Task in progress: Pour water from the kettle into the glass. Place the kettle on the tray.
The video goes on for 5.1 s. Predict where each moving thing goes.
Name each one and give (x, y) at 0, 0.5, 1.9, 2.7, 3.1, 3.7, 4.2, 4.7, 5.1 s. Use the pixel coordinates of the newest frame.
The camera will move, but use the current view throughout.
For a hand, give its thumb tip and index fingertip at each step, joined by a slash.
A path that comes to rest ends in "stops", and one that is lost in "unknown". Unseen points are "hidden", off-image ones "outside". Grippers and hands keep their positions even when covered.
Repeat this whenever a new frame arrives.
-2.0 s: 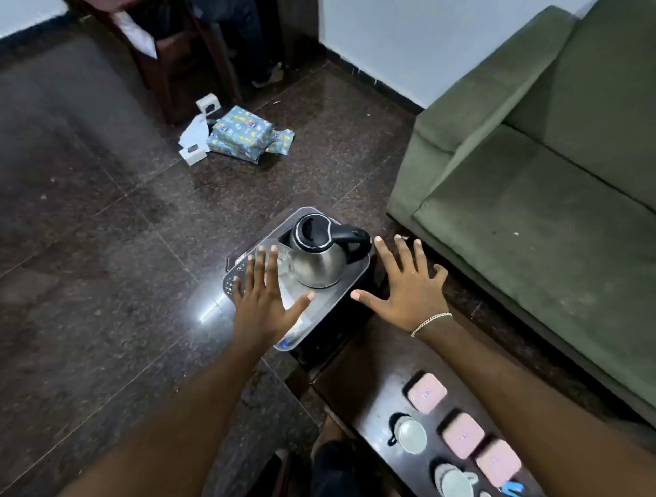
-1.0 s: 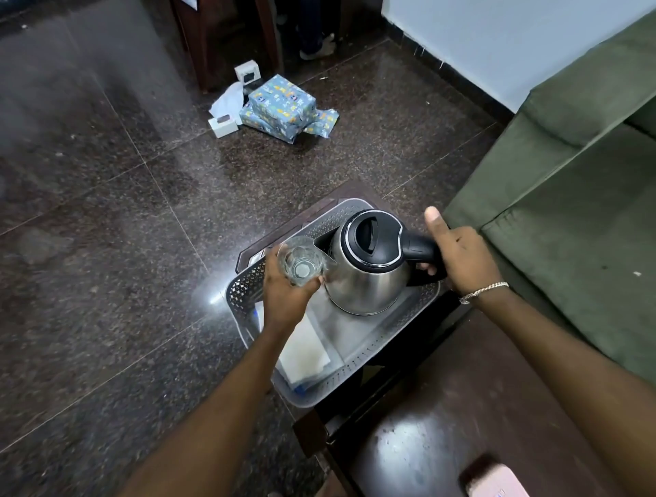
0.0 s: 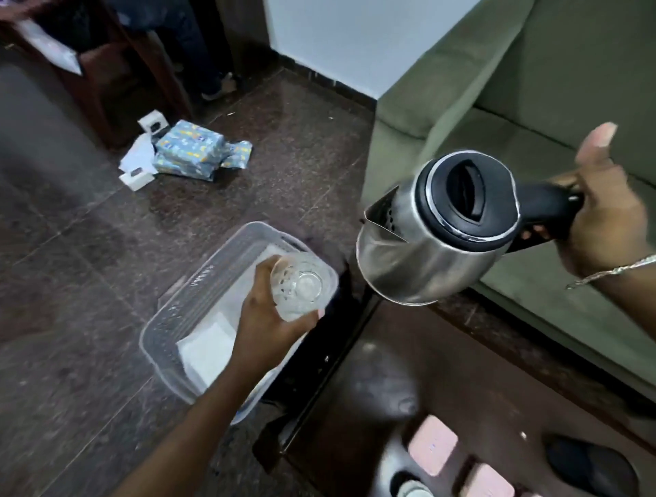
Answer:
steel electric kettle: (443, 227) (631, 337) outside outside outside outside outside (647, 412) (579, 369)
clear drinking glass: (299, 286) (474, 361) (492, 388) stops
left hand: (323, 311)/(288, 262) (482, 397)/(487, 347) (498, 421)/(497, 372) (498, 421)/(498, 372) (499, 422)/(498, 373) (499, 421)/(497, 373) (505, 429)/(482, 350) (496, 407)/(469, 316) (420, 373)/(393, 285)
right hand: (595, 130)/(505, 204) outside (640, 368)/outside (644, 369)/outside (644, 368)/outside (646, 372)/outside outside outside outside/(650, 351)

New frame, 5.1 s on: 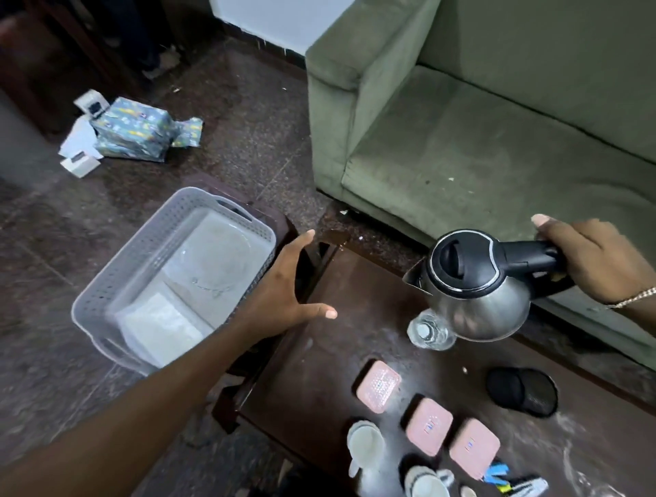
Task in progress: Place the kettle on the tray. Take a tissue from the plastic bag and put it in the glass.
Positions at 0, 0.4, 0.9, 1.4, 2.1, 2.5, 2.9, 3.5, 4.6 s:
steel electric kettle: (476, 285) (335, 223) (206, 212) (197, 234) stops
clear zip bag with blue seal: (164, 324) (164, 324) (164, 324) (164, 324) (160, 336) (160, 329) (138, 302) (401, 287) (526, 341)
white paper tissue: (162, 326) (162, 326) (162, 326) (162, 326) (157, 336) (157, 332) (138, 308) (397, 284) (509, 330)
left hand: (338, 309)/(311, 230) (230, 290)/(191, 218) (172, 315)/(144, 266) (155, 326)/(134, 293) (138, 321)/(135, 316) (143, 313)/(126, 312) (138, 305)/(112, 305) (359, 316)/(344, 299) (508, 312)/(492, 303)
right hand: (539, 214)/(538, 261) (392, 138)/(399, 198) (239, 143)/(246, 190) (227, 174)/(245, 209) (242, 177)/(252, 216) (257, 235)/(262, 237) (231, 285)/(220, 322) (413, 282)/(407, 261) (574, 355)/(570, 363)

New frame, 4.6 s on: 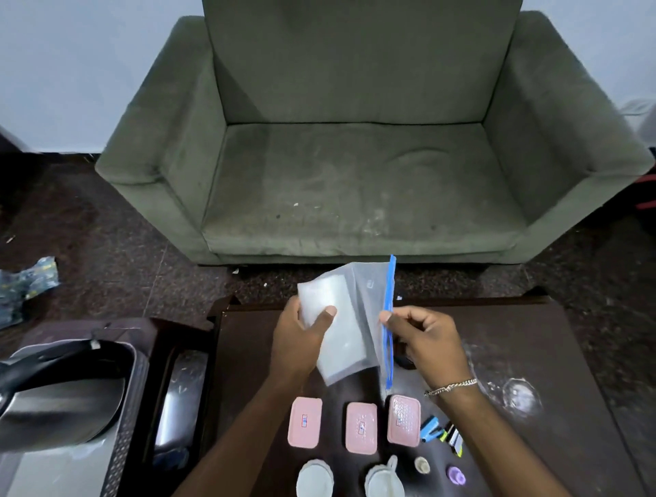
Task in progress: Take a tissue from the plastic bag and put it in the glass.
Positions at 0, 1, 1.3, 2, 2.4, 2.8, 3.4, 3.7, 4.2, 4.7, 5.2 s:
clear zip bag with blue seal: (351, 324) (354, 281) (370, 293) (399, 306) (351, 312) (339, 320) (321, 330) (321, 333) (323, 330) (316, 304) (354, 295)
white paper tissue: (334, 324) (338, 283) (347, 260) (372, 283) (352, 315) (396, 336) (446, 330) (433, 338) stops
left hand: (332, 308)/(323, 306) (297, 290)/(316, 268) (344, 309)/(357, 275) (373, 355)/(393, 317) (334, 325)/(340, 301) (312, 331)/(323, 302) (295, 341)/(303, 321) (294, 339)/(302, 319) (304, 328)/(301, 314) (299, 287)/(299, 282) (308, 298)/(289, 250)
right hand: (384, 316)/(382, 324) (398, 294)/(386, 284) (370, 304)/(368, 297) (368, 318)/(371, 300) (344, 320)/(363, 332) (413, 333)/(404, 312) (480, 325)/(460, 318) (459, 335)/(443, 327) (441, 326)/(454, 294) (348, 346)/(355, 341) (401, 232)/(397, 217)

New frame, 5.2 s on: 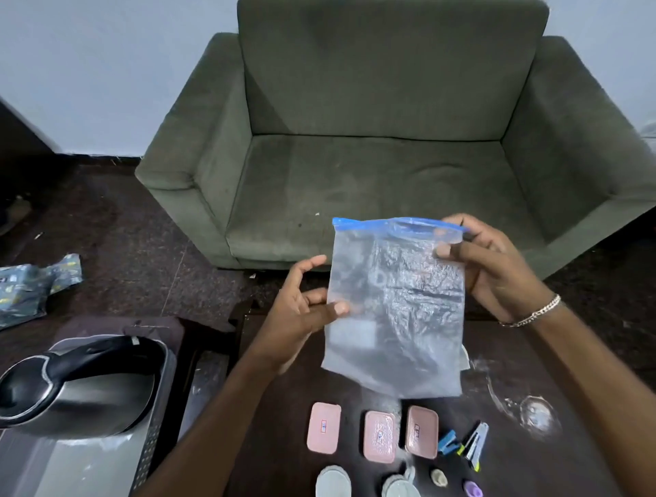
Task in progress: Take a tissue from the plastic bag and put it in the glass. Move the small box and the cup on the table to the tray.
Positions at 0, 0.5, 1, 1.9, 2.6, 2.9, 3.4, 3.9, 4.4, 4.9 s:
clear zip bag with blue seal: (395, 306) (368, 332) (359, 326) (154, 435) outside outside (69, 496) outside stops
left hand: (345, 307)/(325, 261) (334, 324)/(329, 297) (318, 322)/(320, 300) (107, 430)/(96, 430) outside/(29, 494) outside/(34, 494) outside/(58, 495) (184, 448)/(167, 452) (317, 445)/(318, 396) (320, 453)/(328, 394)
right hand: (438, 250)/(434, 235) (404, 333)/(412, 301) (403, 310)/(399, 292) (202, 414)/(187, 408) outside/(109, 491) (91, 496)/(90, 480) outside (241, 402)/(235, 393) (387, 445)/(387, 402) (378, 470)/(379, 407)

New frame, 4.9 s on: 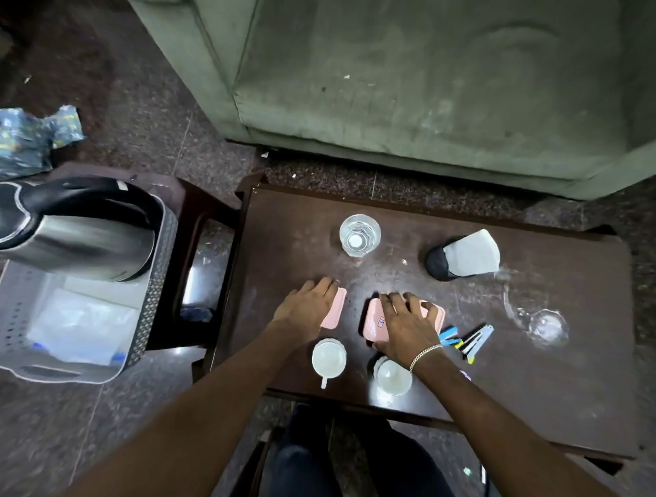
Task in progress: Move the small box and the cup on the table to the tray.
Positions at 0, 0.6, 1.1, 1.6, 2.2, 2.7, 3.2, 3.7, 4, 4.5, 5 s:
small pink box: (332, 307) (266, 294) (93, 317) (68, 329) stops
small pink box: (377, 320) (308, 294) (135, 309) (98, 331) (109, 331) stops
small pink box: (435, 316) (435, 316) (435, 316) (435, 316) (435, 316) (435, 316) (435, 316) (429, 324) (428, 322) (358, 295) (150, 297)
grey and yellow clips: (476, 341) (476, 341) (476, 341) (476, 341) (476, 341) (476, 341) (474, 341) (473, 342) (471, 342) (425, 305) (210, 280)
left hand: (319, 327)/(334, 277) (243, 308)/(259, 261) (65, 356)/(74, 287) (39, 361)/(59, 300) (43, 365)/(63, 291) (196, 323)/(197, 285) (390, 326)/(395, 288) (413, 349)/(436, 296) (410, 341)/(434, 296) (347, 322)/(364, 264) (138, 332)/(145, 261)
right hand: (373, 349)/(384, 297) (301, 322)/(314, 262) (117, 346)/(145, 273) (74, 359)/(110, 304) (106, 353)/(129, 291) (292, 310)/(316, 272) (471, 334)/(468, 312) (486, 360)/(465, 329) (485, 352)/(474, 331) (421, 319)/(428, 308) (201, 300)/(216, 287)

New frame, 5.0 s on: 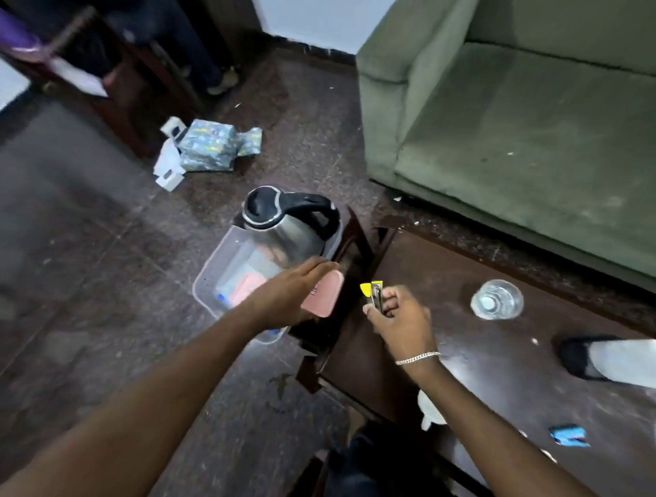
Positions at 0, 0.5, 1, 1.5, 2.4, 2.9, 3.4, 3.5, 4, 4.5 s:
small pink box: (323, 292) (219, 282) (226, 282) (224, 279) stops
grey and yellow clips: (374, 295) (273, 290) (275, 292) (271, 305) stops
white cup: (430, 408) (430, 408) (430, 408) (430, 408) (430, 408) (430, 408) (438, 404) (440, 405) (438, 396) (363, 304)
white cup: (494, 445) (494, 445) (494, 445) (494, 445) (494, 445) (495, 446) (489, 442) (489, 442) (490, 436) (422, 341)
left hand: (310, 316)/(333, 264) (205, 300)/(228, 260) (204, 287)/(230, 265) (214, 301)/(235, 253) (305, 311)/(312, 284) (442, 407)/(434, 363) (449, 430)/(450, 390) (460, 426)/(445, 381) (443, 406)/(428, 376) (363, 323)/(373, 297)
right hand: (366, 309)/(379, 302) (268, 298)/(276, 286) (269, 300)/(281, 289) (268, 306)/(283, 294) (434, 359)/(441, 348) (500, 436)/(514, 416) (477, 466)/(511, 450) (477, 462)/(508, 446) (485, 462)/(509, 442) (414, 363)/(431, 334)

